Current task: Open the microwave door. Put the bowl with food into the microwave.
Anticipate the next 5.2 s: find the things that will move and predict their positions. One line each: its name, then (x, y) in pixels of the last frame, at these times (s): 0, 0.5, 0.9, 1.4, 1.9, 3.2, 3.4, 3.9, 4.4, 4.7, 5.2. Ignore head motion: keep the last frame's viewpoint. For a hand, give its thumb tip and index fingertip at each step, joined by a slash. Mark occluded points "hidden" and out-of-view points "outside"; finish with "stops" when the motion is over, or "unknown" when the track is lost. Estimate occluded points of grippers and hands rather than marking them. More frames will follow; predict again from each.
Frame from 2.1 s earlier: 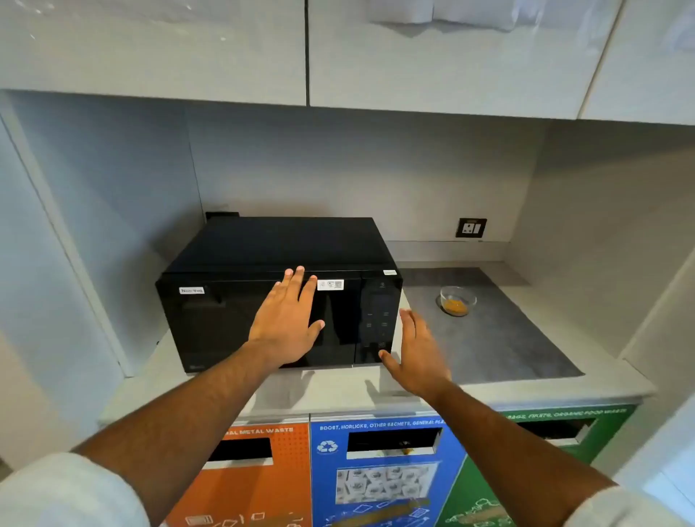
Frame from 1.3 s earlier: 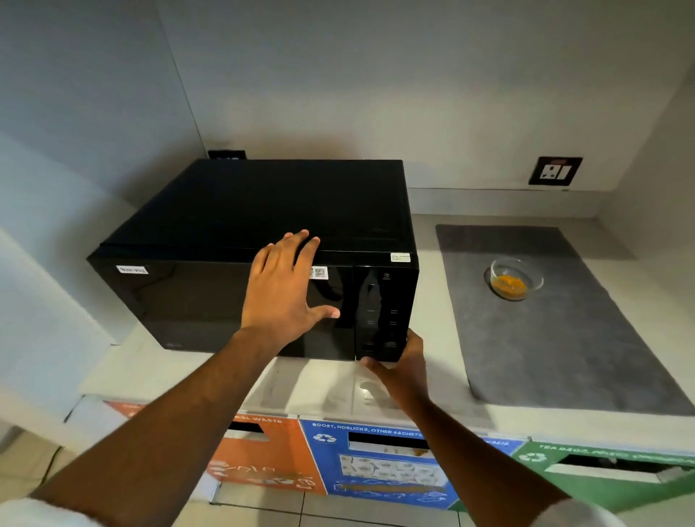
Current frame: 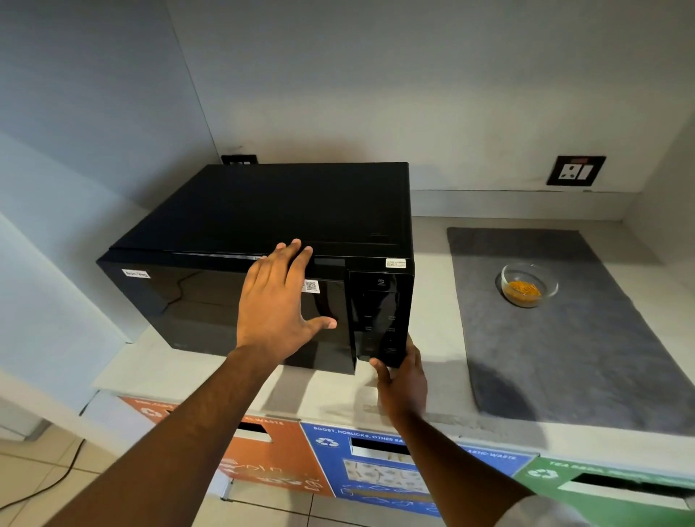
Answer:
black microwave door: (239, 315) (237, 323) (218, 357) (126, 403) (78, 399) (108, 364) stops
left hand: (337, 319)/(304, 247) (324, 336)/(297, 267) (225, 372)/(216, 313) (72, 440)/(49, 375) (6, 451)/outside (299, 440)/(267, 364) (403, 434)/(359, 360) (544, 387)/(483, 339) (517, 304)/(497, 301) (506, 280)/(497, 274) (508, 269)/(510, 266)
right hand: (372, 357)/(401, 336) (377, 361)/(397, 335) (367, 325)/(403, 287) (349, 320)/(386, 262) (358, 331)/(386, 266) (468, 414)/(496, 359) (536, 417)/(561, 366) (631, 367)/(632, 343) (591, 303)/(572, 301) (564, 290)/(558, 292) (547, 273)/(537, 271)

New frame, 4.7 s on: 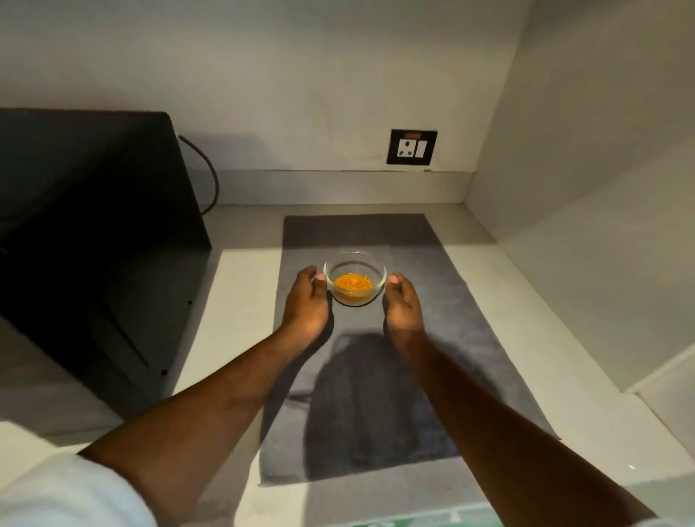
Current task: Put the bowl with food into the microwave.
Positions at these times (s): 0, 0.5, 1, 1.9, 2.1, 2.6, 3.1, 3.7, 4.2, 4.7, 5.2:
small glass bowl with orange food: (354, 280) (356, 280) (352, 292) outside outside outside outside outside outside outside outside
left hand: (319, 274)/(316, 268) (332, 260)/(338, 256) (324, 266)/(339, 263) (85, 512)/(161, 461) outside unknown
right hand: (389, 280)/(384, 284) (378, 261)/(371, 260) (374, 273)/(367, 265) (253, 461)/(246, 423) outside/(37, 505) outside outside outside outside outside outside

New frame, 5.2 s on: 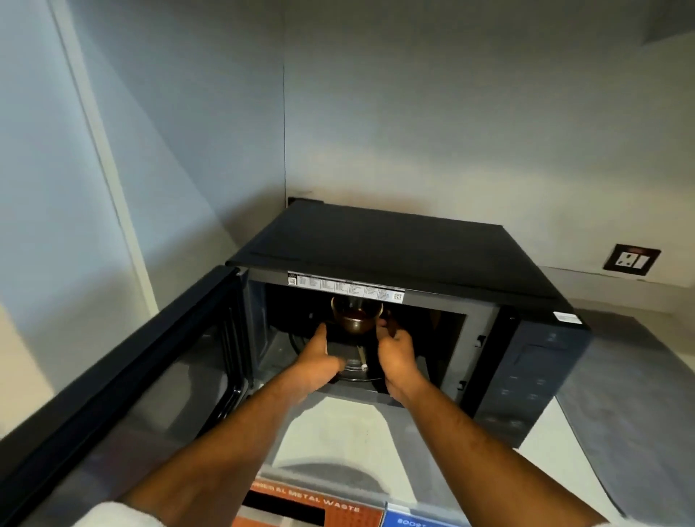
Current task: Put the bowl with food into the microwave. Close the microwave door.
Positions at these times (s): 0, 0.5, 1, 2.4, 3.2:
black microwave door: (130, 402) (130, 402) (143, 423) (277, 401) (328, 353)
left hand: (346, 367)/(335, 323) (298, 412)/(281, 347) (129, 488)/(106, 365) (462, 446)/(376, 379) (494, 357)/(459, 300)
right hand: (377, 327)/(369, 328) (401, 345)/(404, 336) (500, 375)/(524, 326) (549, 383)/(557, 314) (527, 341)/(556, 318)

